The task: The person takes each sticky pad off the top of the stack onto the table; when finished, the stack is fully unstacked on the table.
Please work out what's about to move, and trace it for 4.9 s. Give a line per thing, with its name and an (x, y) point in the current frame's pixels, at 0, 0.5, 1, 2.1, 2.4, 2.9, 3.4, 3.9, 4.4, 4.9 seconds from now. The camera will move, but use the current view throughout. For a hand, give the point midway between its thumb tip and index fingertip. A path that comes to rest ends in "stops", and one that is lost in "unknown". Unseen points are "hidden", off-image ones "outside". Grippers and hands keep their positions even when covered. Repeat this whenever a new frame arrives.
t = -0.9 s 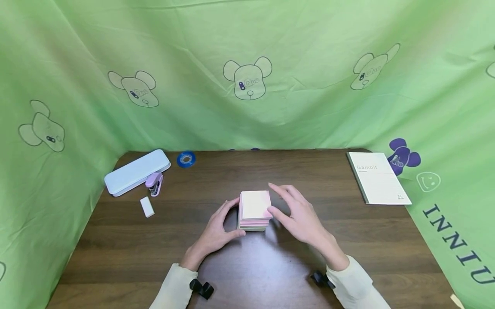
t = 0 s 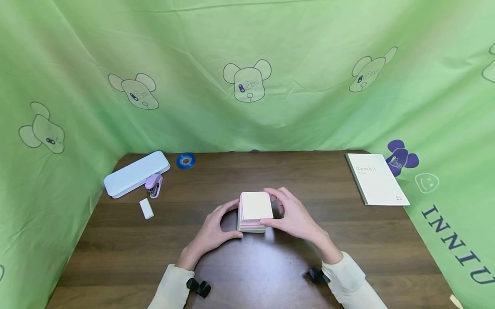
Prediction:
pink sticky pad: (257, 205) (258, 204) (271, 180) (277, 168) stops
right hand: (266, 207) (267, 207) (281, 182) (286, 169) (286, 166) (289, 167) (285, 179) (270, 201) (262, 209) (261, 210)

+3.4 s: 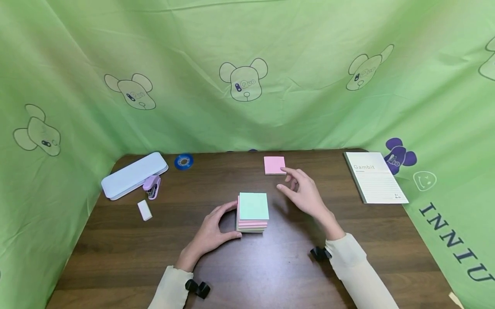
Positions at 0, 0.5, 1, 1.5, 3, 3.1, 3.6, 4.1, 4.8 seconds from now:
mint green sticky pad: (254, 206) (254, 206) (253, 206) (253, 206) (300, 177) (301, 177) (299, 168) stops
right hand: (283, 178) (268, 200) (261, 209) (259, 210) (307, 177) (306, 178) (305, 169) stops

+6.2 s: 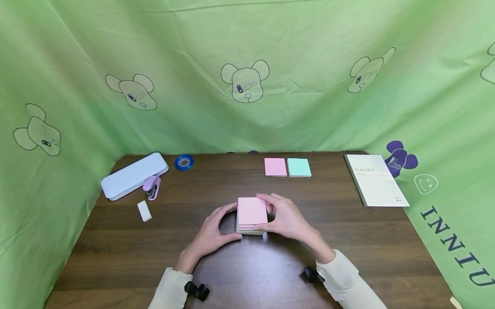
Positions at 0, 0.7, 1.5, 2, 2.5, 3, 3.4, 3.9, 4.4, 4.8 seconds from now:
pink sticky pad: (252, 210) (277, 190) (323, 178) (325, 179) (324, 169) stops
right hand: (259, 213) (284, 194) (330, 183) (333, 180) (332, 174) (331, 172) (329, 173) (308, 185) (279, 204) (265, 213)

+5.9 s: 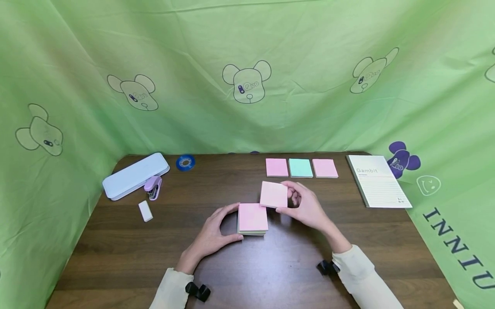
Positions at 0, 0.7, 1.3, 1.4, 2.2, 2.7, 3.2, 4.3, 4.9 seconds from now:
pink sticky pad: (253, 216) (253, 216) (253, 216) (253, 216) (253, 216) (253, 216) (253, 216) (270, 210) (301, 193)
right hand: (282, 199) (289, 194) (291, 193) (291, 193) (285, 195) (268, 212) (261, 220) (277, 214) (308, 197)

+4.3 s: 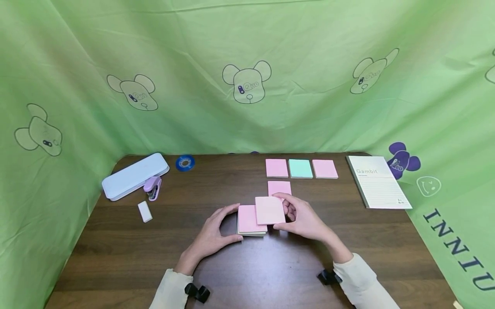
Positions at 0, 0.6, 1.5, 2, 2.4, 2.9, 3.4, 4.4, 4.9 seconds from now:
pink sticky pad: (270, 210) (300, 194) (306, 193) stops
pink sticky pad: (251, 219) (251, 219) (251, 219) (251, 219) (251, 219) (251, 219) (251, 219) (260, 217) (291, 204)
right hand: (277, 214) (307, 197) (313, 196) (313, 192) (314, 192) (299, 193) (270, 213) (268, 220) (298, 207)

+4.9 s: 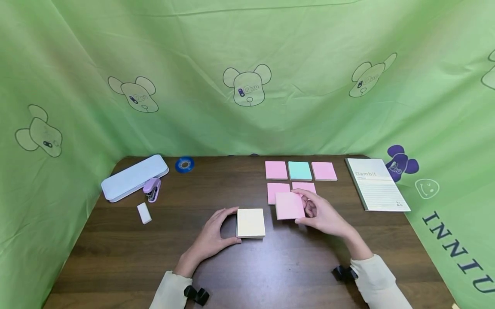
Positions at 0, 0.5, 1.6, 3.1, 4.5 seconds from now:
pink sticky pad: (290, 206) (319, 198) (332, 193) stops
right hand: (297, 209) (328, 201) (342, 196) (312, 201) (259, 226)

